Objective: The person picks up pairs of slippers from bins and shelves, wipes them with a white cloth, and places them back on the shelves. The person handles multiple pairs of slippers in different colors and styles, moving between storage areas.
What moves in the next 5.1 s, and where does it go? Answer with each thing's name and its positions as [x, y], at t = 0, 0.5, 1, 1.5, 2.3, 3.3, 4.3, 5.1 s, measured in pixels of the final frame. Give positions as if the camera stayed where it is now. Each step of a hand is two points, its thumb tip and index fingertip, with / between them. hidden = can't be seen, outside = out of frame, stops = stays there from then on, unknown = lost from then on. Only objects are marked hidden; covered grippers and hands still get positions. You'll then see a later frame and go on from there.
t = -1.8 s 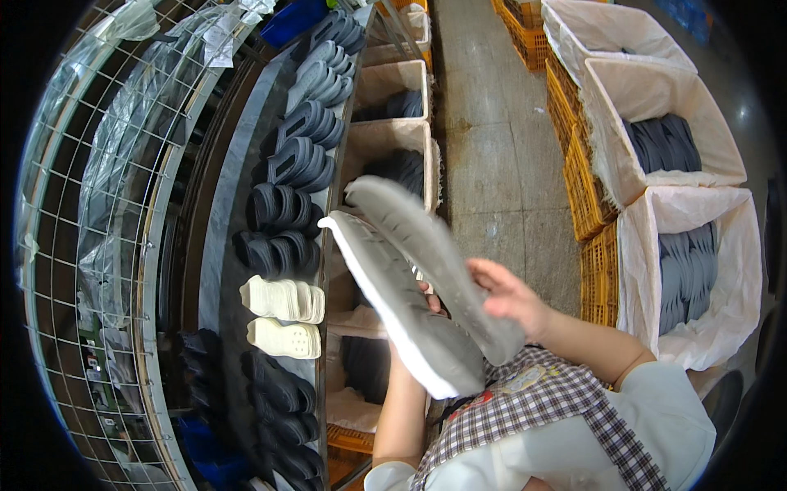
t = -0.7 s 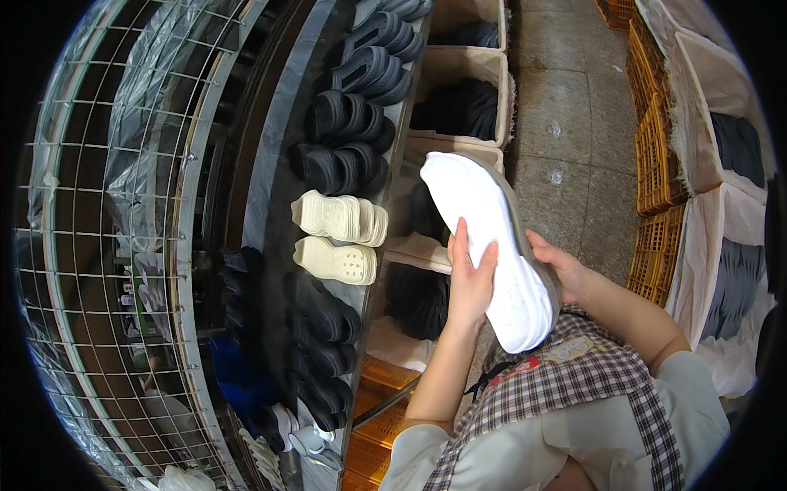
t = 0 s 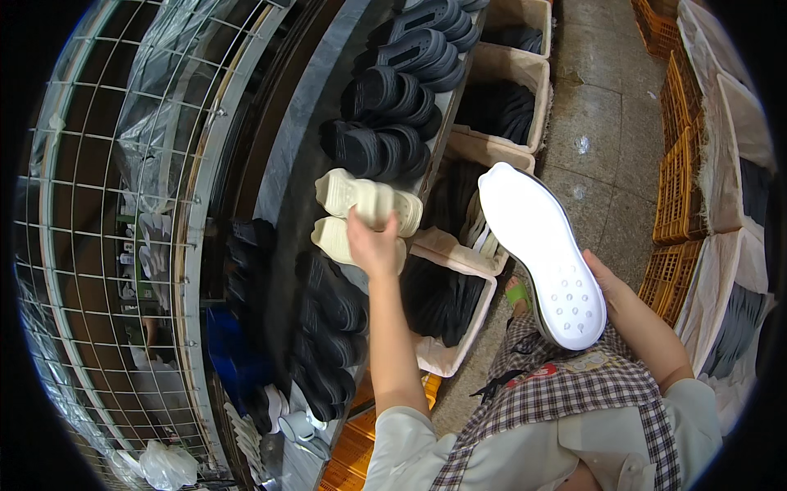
gray-brown shoe sole: [571, 256] [572, 286] [572, 310] [459, 191] [466, 188] stops
white shoe sole: [542, 254] [475, 224] [595, 322] [460, 199] [474, 191] stops
stack of cream soles: [379, 205] [524, 251] [574, 346] [468, 209] [483, 196] stops
stack of three black soles: [252, 236] [252, 236] [252, 236] hidden hidden [260, 234] [256, 261] [457, 436]
left hand: [390, 214]/[352, 207] [556, 344]/[535, 316] [527, 342]/[547, 309] [453, 242]/[434, 227] [502, 219]/[485, 203] [278, 246]/[276, 245] [279, 291]/[290, 283] [413, 369]/[421, 351]
right hand: [576, 247]/[545, 257] [534, 251]/[520, 239] [575, 326]/[563, 325] [601, 307]/[602, 309] [578, 328]/[578, 329] [545, 326]/[549, 322] [513, 361]/[520, 353] [532, 411]/[498, 401]

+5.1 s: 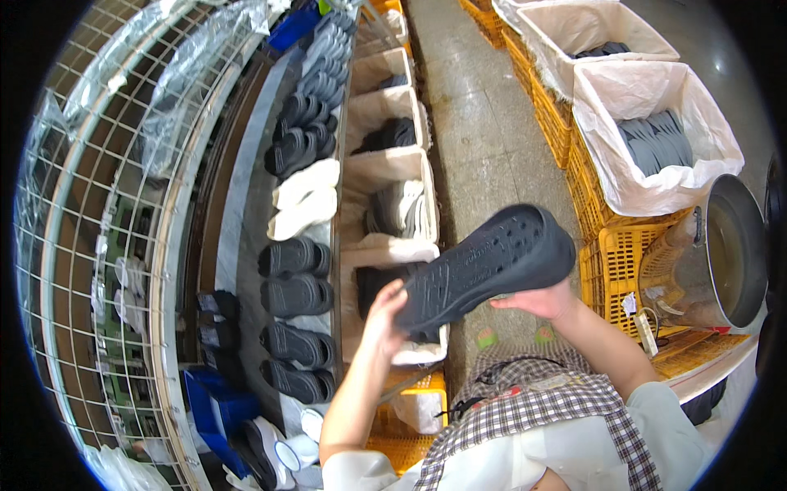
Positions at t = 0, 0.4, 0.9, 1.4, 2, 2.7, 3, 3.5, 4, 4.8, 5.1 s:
stack of three black soles: [486, 268] [510, 326] [502, 287] [515, 257] [469, 244] [531, 330] [560, 350] [596, 313] [626, 314] [736, 203] [721, 215]
pair of black soles: [295, 258] [295, 258] [295, 258] [295, 254] [254, 231] [494, 359] [522, 380] [547, 367] [570, 368] [714, 207] [698, 210]
left hand: [407, 294]/[407, 283] [469, 273]/[461, 259] [268, 249]/[255, 251] [260, 265]/[250, 270] [200, 239]/[210, 234] [433, 323]/[457, 251] [460, 359]/[499, 296] [476, 330]/[484, 265] [519, 322]/[531, 253] [712, 176]/[727, 151] [710, 184]/[728, 176]
right hand: [539, 242]/[502, 254] [530, 328]/[528, 297] [523, 300]/[497, 282] [517, 268]/[490, 260] [487, 261]/[512, 216] [533, 347]/[530, 294] [565, 336]/[556, 299] [661, 332]/[642, 309] [682, 329]/[667, 304] [655, 414]/[663, 421] [652, 411]/[655, 416]

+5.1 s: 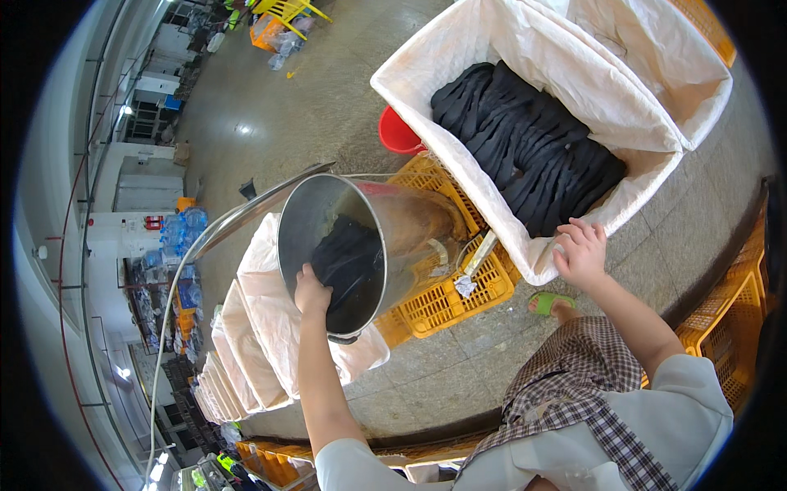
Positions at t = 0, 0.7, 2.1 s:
stack of three black soles: [344, 255] [339, 261] [457, 487]
pair of black soles: [358, 275] [355, 279] [456, 474]
left hand: [328, 291]/[306, 267] [324, 307]/[302, 285] [483, 479]/outside
right hand: [558, 254]/[562, 244] [561, 261]/[563, 255] [515, 334]/[511, 335]

